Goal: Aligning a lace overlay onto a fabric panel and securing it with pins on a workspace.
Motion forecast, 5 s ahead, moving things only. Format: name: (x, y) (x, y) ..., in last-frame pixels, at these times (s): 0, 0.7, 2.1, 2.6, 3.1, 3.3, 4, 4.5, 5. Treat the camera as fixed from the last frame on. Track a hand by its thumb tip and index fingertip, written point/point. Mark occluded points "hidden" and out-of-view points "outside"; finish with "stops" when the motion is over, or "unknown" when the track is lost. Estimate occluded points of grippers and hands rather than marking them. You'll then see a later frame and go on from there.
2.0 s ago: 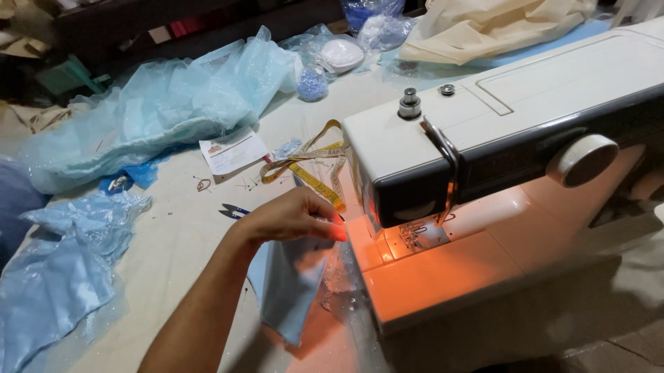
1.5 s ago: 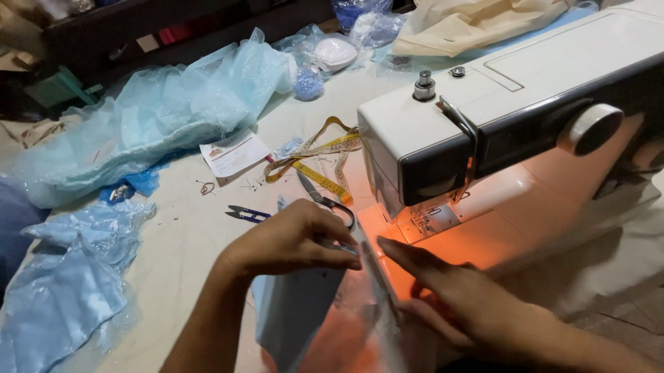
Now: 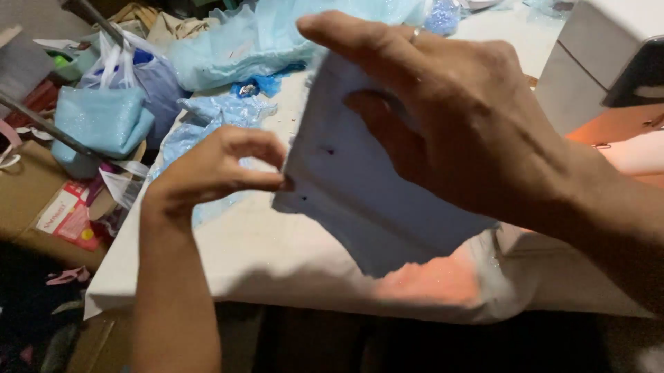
light blue satin panel with beaded lace overlay: (368, 192) (275, 249) (286, 213) (291, 213) (286, 214) (290, 220) stops
left hand: (291, 184)/(289, 174) (260, 203)/(263, 201) (329, 198)/(330, 197) (322, 173)/(322, 173) (304, 142)/(313, 138) (286, 176)/(290, 174) (277, 155)/(276, 159) (269, 174)/(268, 173) (269, 182)/(266, 182)
right hand: (369, 98)/(325, 20) (331, 170)/(338, 172) (357, 214)/(358, 205) (390, 174)/(384, 172) (306, 187)/(304, 184) (307, 195)/(309, 190) (305, 191)/(309, 188) (313, 167)/(310, 162) (297, 187)/(299, 179)

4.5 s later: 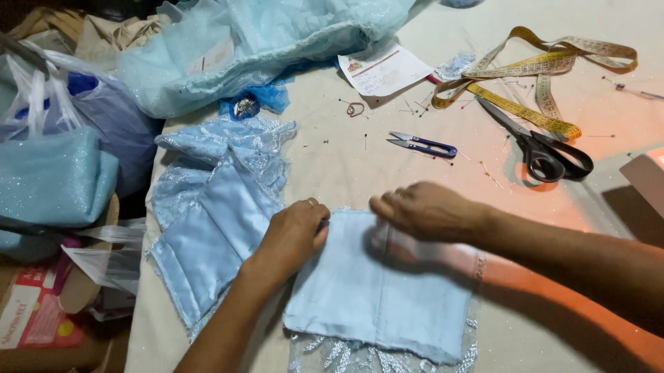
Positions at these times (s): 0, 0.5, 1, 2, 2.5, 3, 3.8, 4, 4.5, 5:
light blue satin panel with beaded lace overlay: (382, 288) (380, 286) (387, 285) (390, 225) (391, 231) (393, 217) (389, 203) stops
left hand: (326, 227)/(323, 225) (324, 234)/(320, 236) (353, 303)/(374, 238) (302, 119)/(309, 148) (338, 202)/(339, 189) (336, 185)/(333, 173) (323, 195)/(313, 168) (321, 196)/(312, 168) (322, 213)/(315, 171) (302, 202)/(306, 174)
right hand: (393, 210)/(385, 204) (380, 244)/(375, 229) (444, 273)/(433, 251) (452, 187)/(457, 188) (458, 201)/(450, 185) (452, 182)/(449, 155) (448, 193)/(447, 143) (448, 192)/(445, 140) (454, 187)/(448, 140) (471, 160)/(465, 138)

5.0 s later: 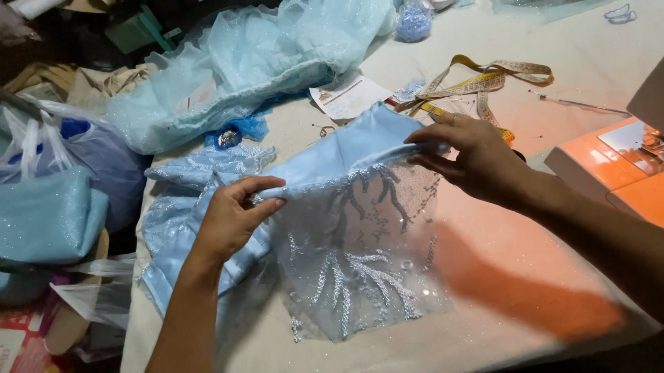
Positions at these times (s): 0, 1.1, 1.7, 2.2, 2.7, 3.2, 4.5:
light blue satin panel with beaded lace overlay: (355, 202) (400, 264) (438, 245) (444, 234) (384, 229) (397, 249) (388, 253)
left hand: (280, 208)/(283, 184) (355, 211)/(345, 208) (445, 138)/(450, 145) (455, 228)/(418, 194) (432, 245)/(411, 212) (376, 271)/(367, 252) (324, 222)/(319, 231)
right hand: (416, 159)/(408, 141) (483, 277)/(476, 234) (517, 145)/(493, 154) (524, 127)/(484, 141) (369, 267)/(356, 222) (408, 208)/(418, 172) (382, 248)/(393, 183)

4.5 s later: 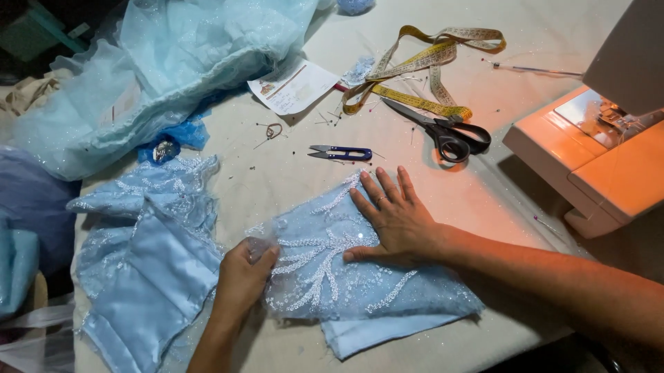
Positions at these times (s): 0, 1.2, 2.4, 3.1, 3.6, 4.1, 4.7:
light blue satin panel with beaded lace overlay: (353, 267) (351, 274) (365, 276) (365, 271) (364, 271) (365, 267) (368, 267)
left hand: (278, 245)/(274, 255) (279, 294)/(256, 284) (377, 211)/(375, 193) (375, 212)/(379, 196) (366, 203)/(364, 189) (357, 186)/(352, 172) (356, 180)/(360, 176)
right hand: (347, 261)/(349, 189) (344, 259)/(351, 188) (385, 258)/(378, 227) (391, 178)/(402, 176) (372, 179)/(370, 167) (371, 179)/(370, 174) (375, 197)/(374, 196)

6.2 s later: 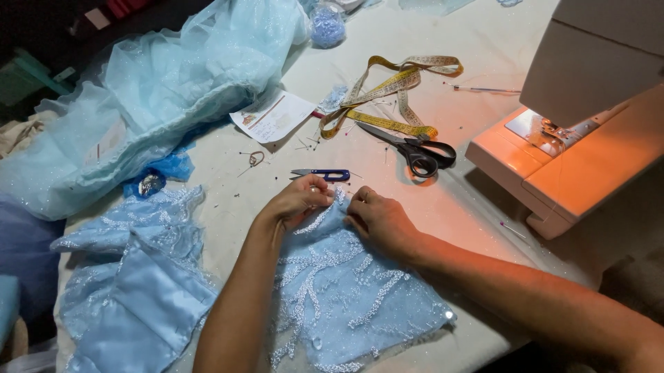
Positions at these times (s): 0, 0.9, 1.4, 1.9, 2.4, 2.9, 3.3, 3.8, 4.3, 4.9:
light blue satin panel with beaded lace overlay: (351, 285) (354, 282) (352, 282) (355, 280) (351, 278) (350, 285) (356, 273) (347, 266) (340, 266) (336, 267)
left hand: (333, 201)/(326, 185) (332, 203)/(322, 188) (331, 202)/(322, 187) (330, 201)/(320, 187) (327, 196)/(322, 180) (351, 222)/(349, 203) (385, 265)/(369, 221) (419, 331)/(392, 273) (388, 302)/(381, 298) (375, 259)/(384, 244)
right hand: (347, 219)/(347, 220) (341, 217)/(353, 220) (342, 219)/(350, 220) (336, 211)/(341, 219) (357, 204)/(356, 193) (373, 258)/(372, 225) (434, 353)/(420, 255) (426, 313)/(427, 265) (438, 309)/(429, 281) (416, 299)/(423, 293)

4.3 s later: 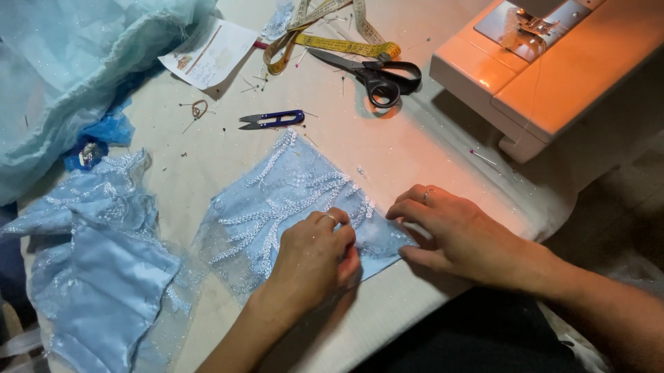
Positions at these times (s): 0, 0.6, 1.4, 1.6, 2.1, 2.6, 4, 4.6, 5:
light blue satin panel with beaded lace overlay: (296, 220) (289, 222) (294, 224) (296, 222) (297, 223) (289, 229) (310, 236) (315, 241) (319, 243)
left hand: (351, 250)/(345, 246) (335, 207)/(343, 190) (343, 177)/(342, 183) (343, 180)/(346, 180) (333, 226)/(347, 188) (339, 248)/(344, 191) (333, 176)/(336, 166) (318, 176)/(336, 164) (325, 170)/(329, 163)
right hand: (400, 252)/(390, 224) (375, 246)/(383, 238) (318, 158)/(308, 159) (322, 166)/(308, 159) (332, 181)/(307, 160) (325, 117)/(320, 117) (347, 171)/(344, 166) (339, 179)/(345, 177) (339, 178)/(346, 175)

